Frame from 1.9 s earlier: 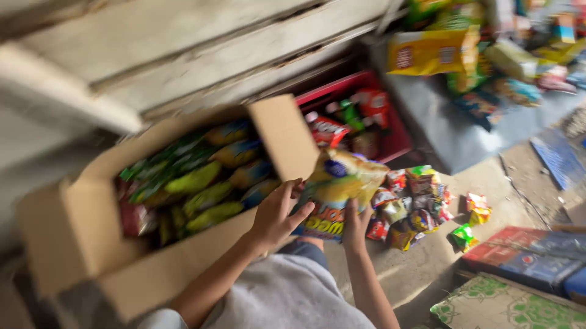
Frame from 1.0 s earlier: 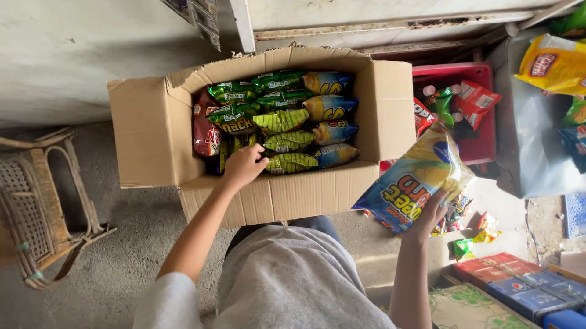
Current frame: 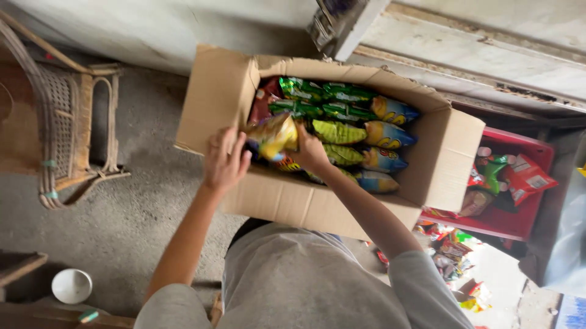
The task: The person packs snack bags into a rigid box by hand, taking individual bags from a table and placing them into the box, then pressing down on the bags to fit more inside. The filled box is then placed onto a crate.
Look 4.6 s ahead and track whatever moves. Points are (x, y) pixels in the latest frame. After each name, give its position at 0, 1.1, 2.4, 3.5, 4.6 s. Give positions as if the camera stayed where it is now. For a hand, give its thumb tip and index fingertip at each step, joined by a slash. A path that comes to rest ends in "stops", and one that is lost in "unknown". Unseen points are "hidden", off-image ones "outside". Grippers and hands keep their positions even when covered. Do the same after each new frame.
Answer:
left hand: (246, 146)/(240, 134) (271, 147)/(272, 129) (355, 264)/(357, 253) (408, 286)/(406, 274) (383, 257)/(375, 251)
right hand: (283, 151)/(294, 126) (323, 133)/(322, 121) (349, 294)/(356, 285) outside (431, 317)/(430, 311)

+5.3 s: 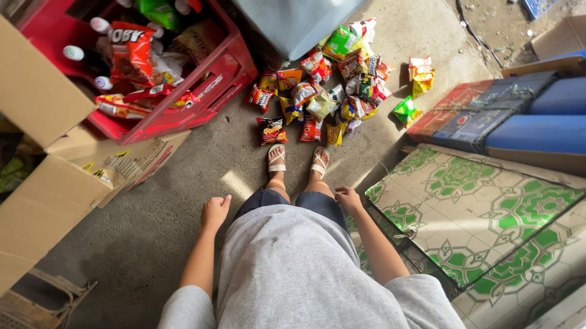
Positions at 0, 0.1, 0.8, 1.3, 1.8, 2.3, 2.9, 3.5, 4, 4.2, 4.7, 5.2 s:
blue and yellow snack bag with barcode: hidden hidden (355, 104) (357, 95) (362, 73) (354, 65) (354, 87) (388, 107) (335, 141) (318, 147) (306, 147) (298, 174)
navy snack bag with yellow lettering: hidden hidden (299, 116) (301, 110) (303, 74) (331, 57) (337, 73) (383, 75) (321, 104) (299, 112) (275, 119) (284, 140)
left hand: (229, 196)/(222, 208) (240, 189)/(231, 201) (295, 136)/(287, 132) (292, 129)/(289, 120) (295, 90)/(291, 81) (338, 86)/(335, 84) (335, 85)/(332, 83) (385, 120)/(349, 78) (327, 151)/(308, 111) (314, 159)/(291, 119) (305, 173)/(252, 121) (284, 181)/(264, 151)
right hand: (336, 194)/(336, 189) (340, 185)/(339, 182) (370, 119)/(373, 120) (358, 107)/(367, 103) (364, 85)/(355, 82) (351, 76)/(342, 74) (350, 104)/(342, 95) (373, 130)/(366, 113) (362, 155)/(350, 115) (341, 165)/(330, 126) (321, 159)/(320, 134) (317, 189)/(310, 155)

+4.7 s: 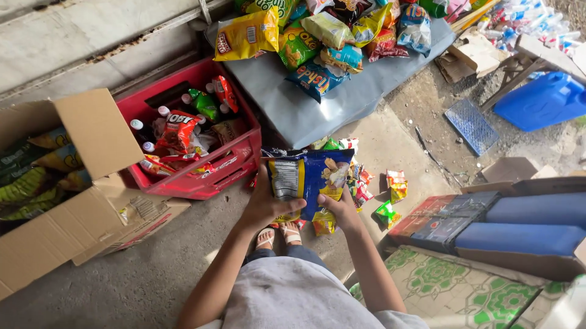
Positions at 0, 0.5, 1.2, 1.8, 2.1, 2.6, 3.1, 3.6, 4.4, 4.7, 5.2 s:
dark teal Fishda snack bag: (317, 80) (317, 80) (317, 80) (317, 80) (317, 80) (335, 132) (308, 150) (244, 147) (277, 195) (181, 240) (2, 316)
light blue and white snack bag: (414, 29) (414, 29) (414, 29) (414, 29) (414, 29) (414, 29) (414, 29) (414, 29) (279, 164) (149, 196) (47, 211)
blue and yellow snack bag with barcode: (309, 183) (298, 207) (156, 246) (139, 195) (199, 129) (246, 107) (249, 101) stops
navy snack bag with yellow lettering: (286, 154) (290, 173) (212, 200) (141, 223) (219, 150) (273, 131) (283, 108) stops
left hand: (304, 204)/(266, 153) (284, 211)/(272, 182) (170, 253)/(143, 221) (158, 226)/(142, 200) (219, 166)/(201, 137) (253, 139)/(253, 128) (300, 145)/(302, 127) (266, 153)/(250, 135) (262, 203)/(258, 168) (141, 261)/(133, 208) outside
right hand: (322, 198)/(325, 177) (314, 225)/(313, 194) (179, 259)/(155, 213) (169, 235)/(168, 194) (274, 149)/(287, 140) (341, 144)/(335, 142) (343, 147)/(336, 155) (424, 73)/(435, 79) (309, 136)/(309, 128) (113, 233)/(124, 154) outside

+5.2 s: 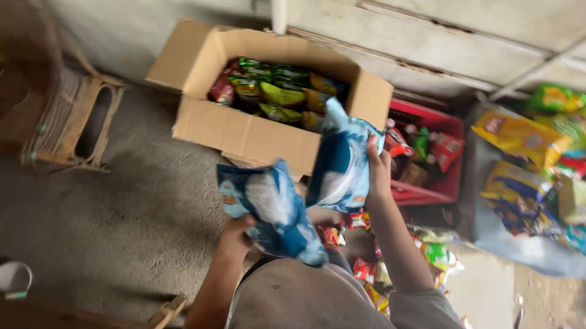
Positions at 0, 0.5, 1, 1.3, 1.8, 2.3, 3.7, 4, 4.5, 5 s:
dark teal Fishda snack bag: (273, 212) (287, 222) (224, 142) (201, 116) (191, 83) (189, 53) (253, 107) (262, 111) (250, 116) (248, 114)
light blue and white snack bag: (343, 160) (287, 179) (284, 107) (253, 120) hidden hidden (250, 142) (251, 139) (247, 140) (246, 142)
left hand: (253, 220)/(254, 186) (273, 227)/(263, 209) (216, 162)/(206, 138) (202, 140)/(195, 128) (191, 106)/(188, 97) (192, 70)/(188, 65) (271, 144)/(270, 146) (271, 143)/(270, 145) (269, 139)/(269, 140) (270, 150)/(288, 116)
right hand: (372, 137)/(360, 140) (293, 192)/(287, 165) (284, 114)/(290, 107) (257, 127)/(266, 120) (255, 133)/(257, 134) (253, 134)/(256, 134) (274, 112)/(267, 93) (280, 116)/(280, 108) (267, 126)/(268, 128) (287, 150)/(291, 114)

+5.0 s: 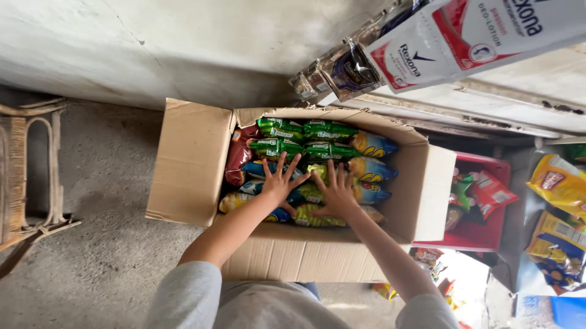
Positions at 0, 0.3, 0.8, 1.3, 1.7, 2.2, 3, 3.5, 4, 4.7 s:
left hand: (292, 217)/(310, 173) (291, 218)/(308, 174) (292, 222)/(313, 186) (319, 237)/(336, 202) (333, 234)/(349, 200) (283, 229)/(293, 194) (345, 251)/(348, 230) (343, 261)/(343, 251) (392, 263)/(405, 253) (547, 301)/(575, 278)
right hand: (312, 215)/(315, 171) (308, 216)/(309, 169) (322, 219)/(304, 178) (342, 206)/(356, 167) (379, 248)/(390, 229) (421, 318)/(431, 303) outside outside outside outside

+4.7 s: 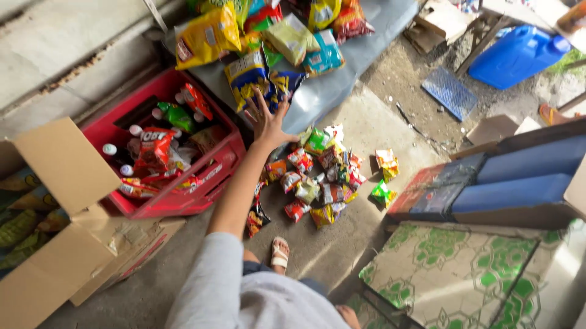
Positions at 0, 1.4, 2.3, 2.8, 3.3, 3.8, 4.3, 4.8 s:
blue and yellow snack bag with barcode: (248, 79) (208, 283) outside outside (134, 258) (103, 235) (65, 314) (92, 238)
navy snack bag with yellow lettering: (285, 89) (108, 325) outside outside outside outside outside outside
left hand: (297, 138)/(287, 92) outside outside outside outside outside outside outside
right hand: (335, 305)/(333, 302) (220, 309)/(214, 290) outside outside (77, 324)/(81, 310) (23, 311)/(27, 297) outside outside/(9, 288)

